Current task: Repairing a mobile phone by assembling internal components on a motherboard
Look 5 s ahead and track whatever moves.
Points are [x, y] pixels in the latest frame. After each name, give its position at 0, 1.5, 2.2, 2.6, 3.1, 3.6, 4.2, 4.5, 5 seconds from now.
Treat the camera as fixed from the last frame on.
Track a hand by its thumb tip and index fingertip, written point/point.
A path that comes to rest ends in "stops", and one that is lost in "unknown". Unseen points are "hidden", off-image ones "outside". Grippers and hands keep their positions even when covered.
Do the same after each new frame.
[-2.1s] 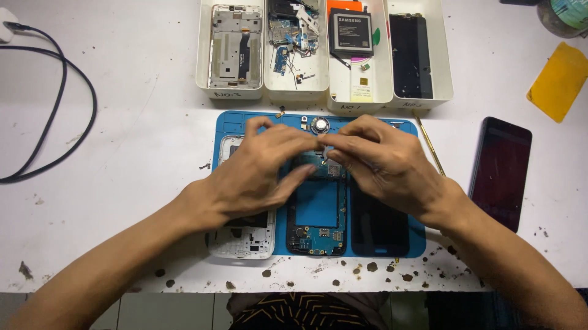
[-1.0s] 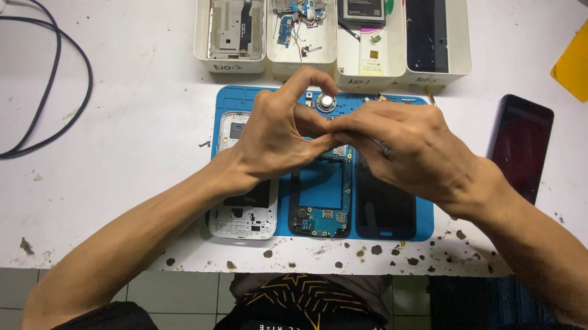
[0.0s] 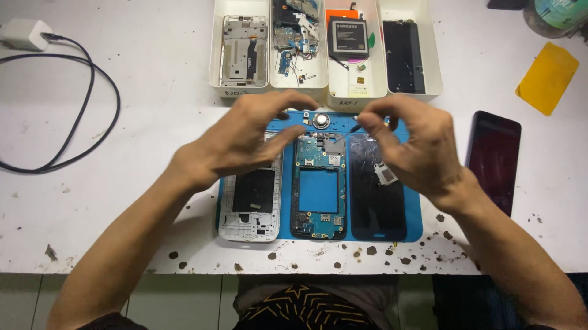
small precision screwdriver: [358, 127] [336, 164] [410, 113] [460, 78] [409, 95] [353, 112] [347, 121] [347, 121] [380, 117]
left hand: [301, 134]/[315, 106] [304, 183]/[309, 157] [316, 194]/[324, 153] [315, 196]/[322, 153] [301, 165]/[307, 137] [313, 149]/[314, 126] stops
right hand: [361, 121]/[365, 117] [335, 173]/[333, 157] [357, 170]/[348, 154] [463, 84]/[440, 74] [419, 98]/[409, 88] [362, 116]/[357, 111] [358, 124]/[358, 121] [361, 125]/[358, 122] [389, 117]/[382, 114]

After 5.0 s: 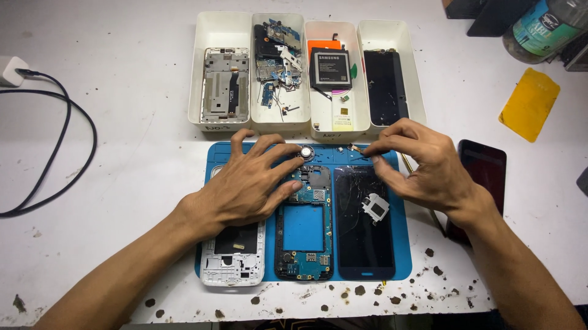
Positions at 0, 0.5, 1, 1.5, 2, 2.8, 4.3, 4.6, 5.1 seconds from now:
small precision screwdriver: [367, 155] [361, 144] [356, 145] [358, 147] [346, 185] stops
left hand: [300, 183]/[302, 161] [274, 175]/[279, 157] [268, 186]/[271, 172] [268, 187]/[269, 172] [293, 237]/[305, 202] stops
right hand: [375, 155]/[368, 153] [364, 152]/[365, 140] [357, 153]/[359, 141] [363, 152]/[363, 144] [356, 183]/[350, 175] stops

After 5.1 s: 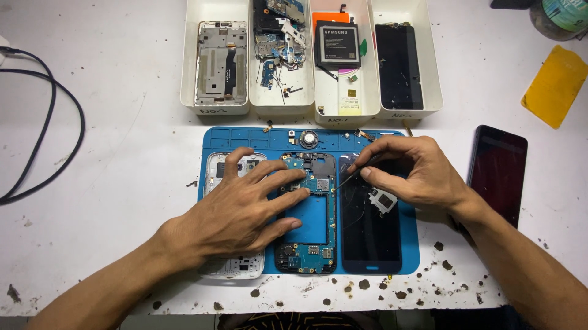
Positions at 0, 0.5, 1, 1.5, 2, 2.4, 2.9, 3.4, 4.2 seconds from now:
small precision screwdriver: [351, 175] [351, 175] [350, 175] [348, 178] [349, 179] [350, 176] [347, 182] [350, 181] [368, 173]
left hand: [297, 225]/[307, 195] [296, 224]/[306, 195] [299, 225]/[307, 194] [306, 215]/[313, 191] [334, 197]/[333, 190] [335, 191]/[334, 186] [329, 194]/[332, 190] [330, 199]/[332, 183] [338, 186]/[341, 181]
right hand: [362, 173]/[354, 166] [361, 173]/[354, 165] [361, 173]/[355, 165] [359, 175]/[354, 165] [360, 176]/[353, 165] [358, 178]/[349, 154] [353, 185]/[346, 171] [357, 181]/[357, 166] [380, 179]/[392, 163]

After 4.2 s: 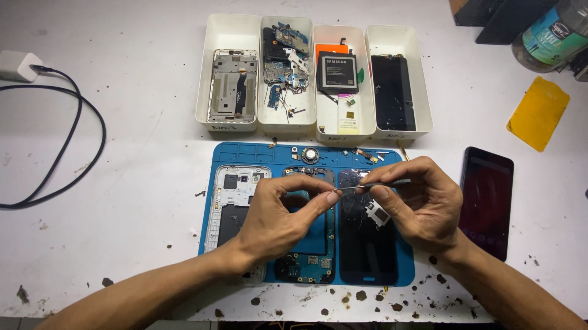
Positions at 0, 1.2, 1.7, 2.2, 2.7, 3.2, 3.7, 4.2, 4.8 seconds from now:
small precision screwdriver: [364, 186] [347, 207] [352, 199] [344, 198] [340, 198] stops
left hand: [336, 197]/[339, 194] [338, 210]/[336, 208] [333, 208]/[334, 195] [293, 219]/[313, 199] [292, 213]/[312, 199] stops
right hand: [375, 192]/[386, 178] [368, 213]/[365, 209] [368, 202]/[369, 190] [352, 199]/[349, 186] [350, 200]/[344, 191] [347, 202]/[343, 190] [341, 206]/[337, 196] [346, 197]/[339, 187] [341, 201]/[338, 189]

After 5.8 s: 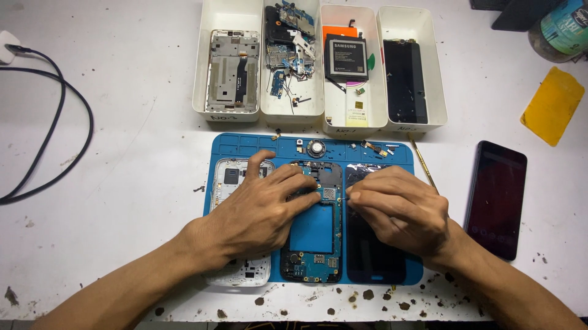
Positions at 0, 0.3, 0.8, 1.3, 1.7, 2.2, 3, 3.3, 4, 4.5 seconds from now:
left hand: [297, 208]/[318, 198] [295, 206]/[318, 198] [297, 210]/[318, 198] [299, 208]/[319, 198] [297, 209]/[318, 197] [296, 209]/[318, 197] [298, 208]/[318, 198] [302, 211]/[318, 198] [297, 208]/[319, 198] [348, 215]/[354, 176]
right hand: [349, 201]/[353, 196] [352, 196]/[351, 193] [348, 202]/[353, 193] [347, 206]/[343, 195] [345, 204]/[348, 196] [343, 203]/[344, 190] [348, 199]/[344, 191] [340, 198]/[349, 195] [345, 196]/[348, 188] [342, 192]/[352, 186]

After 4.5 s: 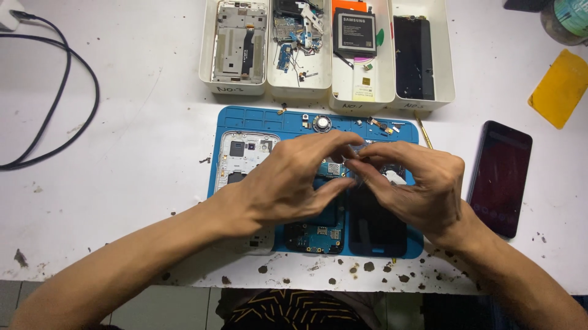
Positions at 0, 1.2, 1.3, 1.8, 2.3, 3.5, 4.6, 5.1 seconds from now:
small precision screwdriver: [358, 158] hidden hidden hidden hidden [400, 132] [348, 160] [368, 154]
left hand: [353, 185]/[361, 144] [354, 175]/[356, 142] [354, 173]/[355, 141] [358, 170]/[354, 140] [353, 174]/[357, 144] [319, 190]/[330, 143] [313, 172]/[330, 161] [316, 183]/[332, 173]
right hand: [348, 161]/[358, 155] [360, 174]/[355, 159] [361, 170]/[355, 159] [350, 166]/[358, 160] [355, 170]/[352, 151] [420, 123]/[419, 92] [365, 174]/[348, 153] [371, 164]/[372, 147]

